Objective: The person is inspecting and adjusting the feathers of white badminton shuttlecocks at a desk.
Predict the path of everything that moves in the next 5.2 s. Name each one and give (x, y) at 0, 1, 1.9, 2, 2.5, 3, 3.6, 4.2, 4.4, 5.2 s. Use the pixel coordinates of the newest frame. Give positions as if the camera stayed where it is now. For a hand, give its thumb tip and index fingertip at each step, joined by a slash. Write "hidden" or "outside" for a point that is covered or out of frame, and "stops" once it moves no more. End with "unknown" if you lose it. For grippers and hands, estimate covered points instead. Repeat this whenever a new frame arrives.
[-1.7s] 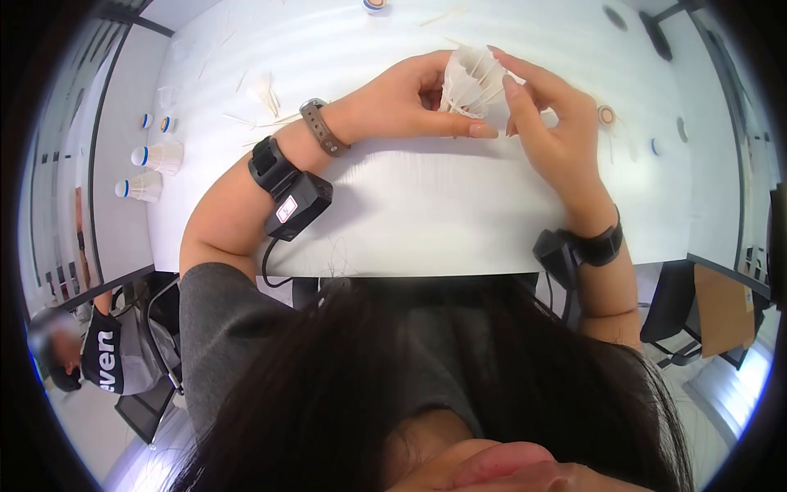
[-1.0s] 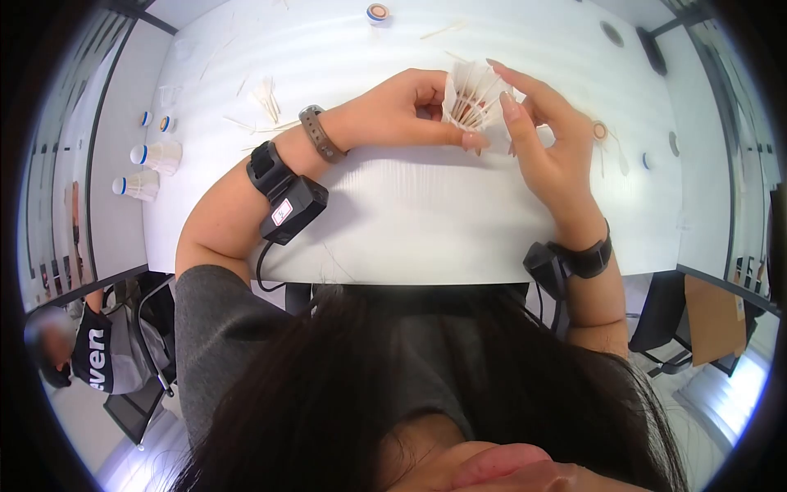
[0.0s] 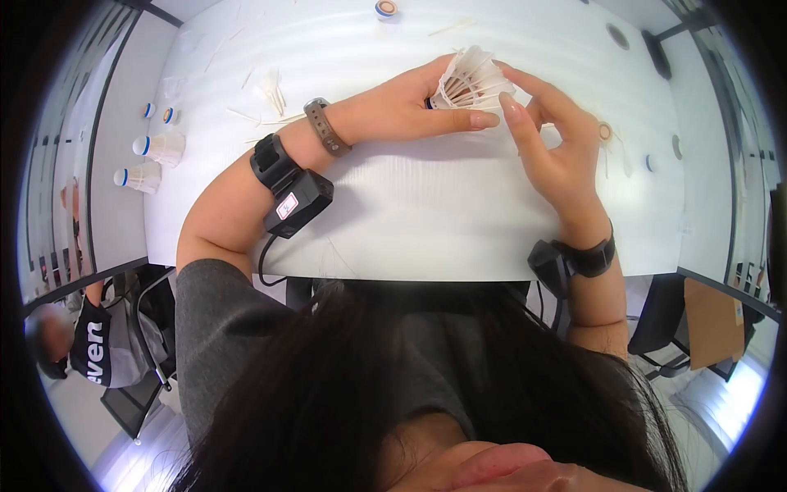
white feather shuttlecock: (470, 84) (467, 95) (464, 94) (463, 94) (463, 104) (460, 96) (463, 109) (467, 117) stops
left hand: (486, 125)/(492, 84) (478, 145)/(488, 112) (479, 142)/(494, 109) (472, 146)/(491, 109) (475, 147)/(487, 121) (478, 138)/(488, 118) (472, 151)/(488, 127) (469, 151)/(485, 130) (471, 151)/(488, 129) (466, 153)/(483, 134)
right hand: (503, 105)/(504, 73) (519, 109)/(500, 71) (512, 117)/(499, 84) (511, 114)/(499, 84) (498, 123)/(486, 71) (497, 134)/(484, 78) (490, 126)/(480, 79) (485, 129)/(480, 79) (488, 129)/(484, 70) (485, 131)/(478, 83)

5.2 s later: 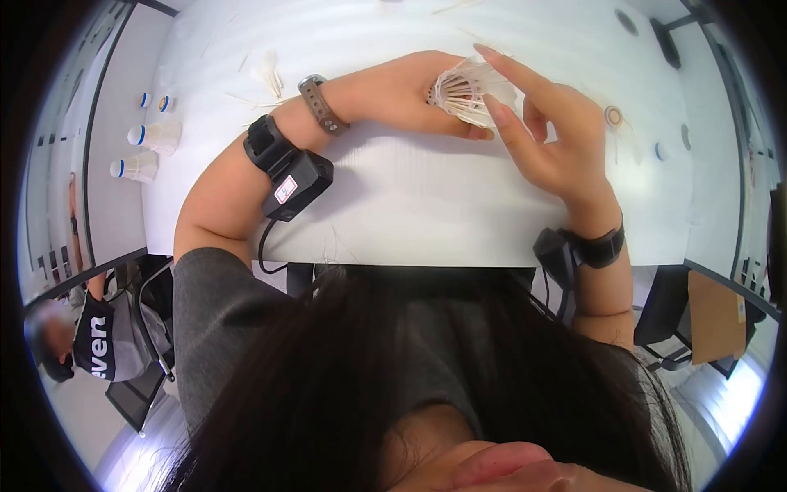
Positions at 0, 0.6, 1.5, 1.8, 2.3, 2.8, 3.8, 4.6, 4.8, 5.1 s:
white feather shuttlecock: (471, 93) (473, 92) (471, 78) (479, 107) (529, 231) (497, 186) (516, 115) (515, 241) (507, 260) (509, 248)
bunch of loose white feathers: (269, 81) (269, 81) (269, 81) (269, 81) (269, 81) (261, 97) (401, 95) (472, 89) stops
left hand: (472, 132)/(490, 114) (480, 138)/(495, 110) (482, 130)/(474, 112) (470, 142)/(478, 116) (505, 249)/(512, 207) (484, 335)/(517, 209) (525, 183)/(533, 132) (498, 286)/(525, 262) (481, 286)/(510, 269) (481, 276)/(512, 259)
right hand: (493, 109)/(485, 58) (496, 114)/(488, 53) (531, 87)/(520, 63) (528, 80)/(522, 38) (404, 128)/(394, 56) (251, 137)/(220, 79) (417, 125)/(374, 66) (467, 125)/(461, 49) (477, 126)/(456, 50) (511, 124)/(472, 51)

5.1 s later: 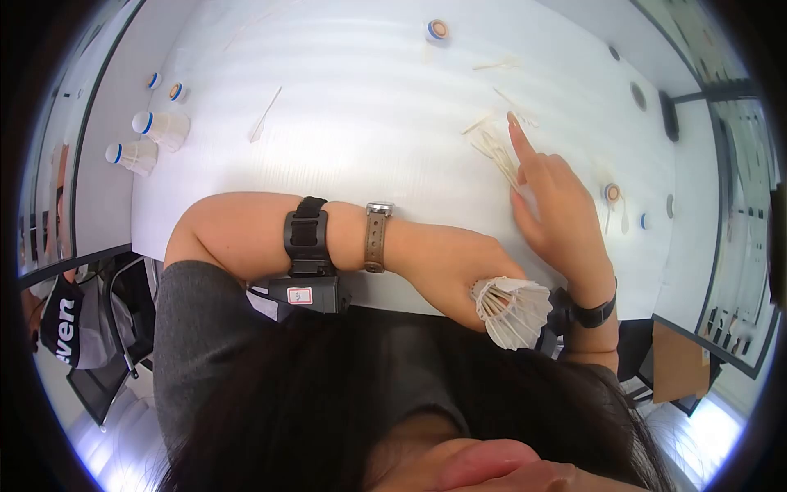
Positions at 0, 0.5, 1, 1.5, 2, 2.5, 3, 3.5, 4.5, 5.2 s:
white feather shuttlecock: (510, 309) (518, 267) (515, 257) (506, 161) (506, 155) (504, 156) (492, 137) (500, 158) (483, 142) (496, 114)
single white feather: hidden (538, 137) (555, 143) (573, 190) (576, 206) (573, 186) (565, 157) (561, 167) (556, 160) (577, 142)
left hand: (485, 330)/(512, 317) (500, 299)/(524, 277) (504, 295)/(520, 271) (534, 207)/(532, 161) (545, 199)/(536, 177) (541, 198)/(530, 180) (538, 171)/(521, 176) (543, 200)/(529, 180) (535, 171)/(514, 189) (504, 156)/(514, 127)
right hand: (526, 195)/(512, 124) (536, 168)/(539, 118) (557, 155)/(562, 118) (574, 172)/(552, 145) (573, 186)/(549, 163) (580, 168)/(554, 156) (566, 153)/(560, 166) (581, 151)/(561, 170) (560, 163)/(539, 153) (606, 140)/(578, 144)

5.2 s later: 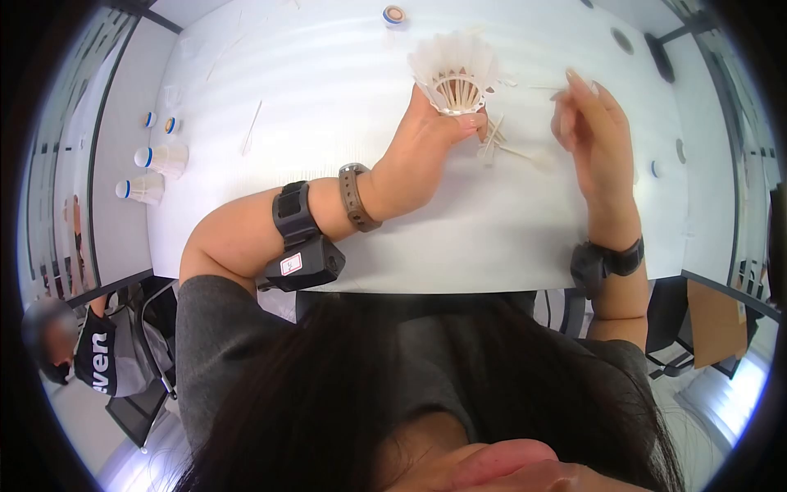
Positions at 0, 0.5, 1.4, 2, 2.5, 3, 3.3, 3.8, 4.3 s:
white feather shuttlecock: (455, 77) (485, 103) (483, 109) (486, 113) (485, 121) (490, 126) (490, 110) (495, 124) (494, 117)
single white feather: (551, 89) (565, 121) (550, 128) (539, 130) (537, 130) (546, 133) (545, 134) stops
left hand: (469, 115)/(480, 87) (492, 142)/(495, 92) (481, 120)/(485, 85) (486, 131)/(485, 88) (480, 134)/(487, 94) (488, 143)/(498, 102) (488, 139)/(497, 100) (495, 153)/(504, 113) (492, 147)/(497, 110)
right hand: (580, 79)/(554, 91) (559, 113)/(556, 126) (544, 123)/(558, 141) (533, 125)/(547, 141) (531, 130)/(547, 146) (536, 129)/(552, 151) (539, 128)/(554, 147) (529, 134)/(554, 158) (545, 129)/(556, 151)

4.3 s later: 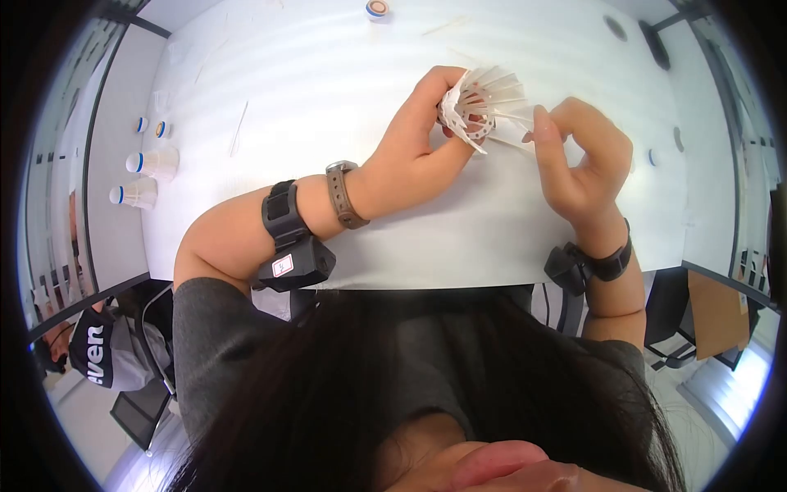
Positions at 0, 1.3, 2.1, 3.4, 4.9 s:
white feather shuttlecock: (480, 106) (484, 118) (483, 123) (475, 122) (491, 124)
single white feather: (526, 119) (519, 113) (518, 117) (509, 115) (520, 114)
left hand: (478, 136)/(482, 98) (475, 140)/(487, 100) (476, 142)/(488, 99) (466, 134)/(477, 101) (498, 175)/(498, 102)
right hand: (533, 116)/(545, 138) (523, 126)/(539, 146) (527, 126)/(542, 149) (512, 127)/(519, 139) (528, 104)/(531, 127)

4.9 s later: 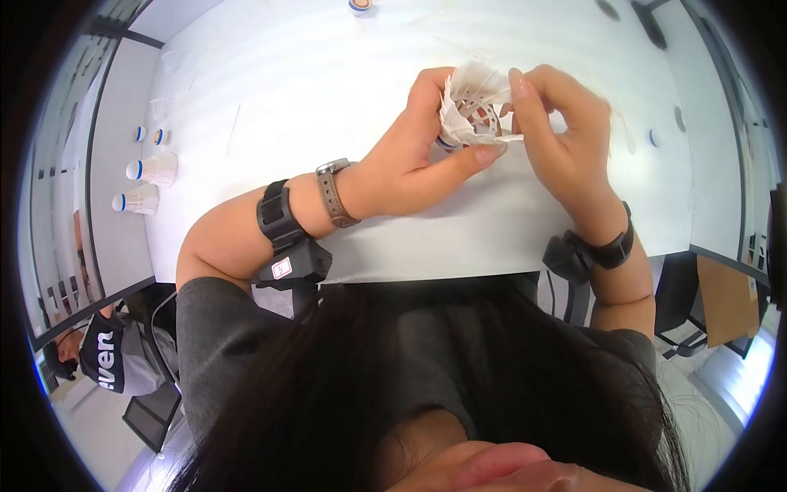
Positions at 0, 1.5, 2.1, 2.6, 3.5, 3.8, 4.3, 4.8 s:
white feather shuttlecock: (476, 107) (505, 164) (486, 257) (484, 258) (485, 257) (486, 256) (447, 89) (413, 58)
bunch of loose white feathers: hidden (431, 90) (426, 86) (445, 72) (442, 77) (455, 108) stops
single white feather: hidden hidden hidden hidden (479, 65) (486, 62) (496, 45) (483, 71)
left hand: (486, 158)/(482, 84) (485, 200)/(508, 127) (473, 235)/(499, 230) (478, 239)/(494, 230) (475, 232)/(493, 227) (472, 229)/(491, 227) (484, 114)/(472, 81) (462, 74)/(448, 64)
right hand: (512, 84)/(517, 107) (546, 60)/(527, 69) (465, 136)/(461, 108) (481, 110)/(485, 81) (483, 92)/(499, 87) (497, 77)/(505, 72) (509, 63)/(502, 65) (494, 82)/(493, 88)

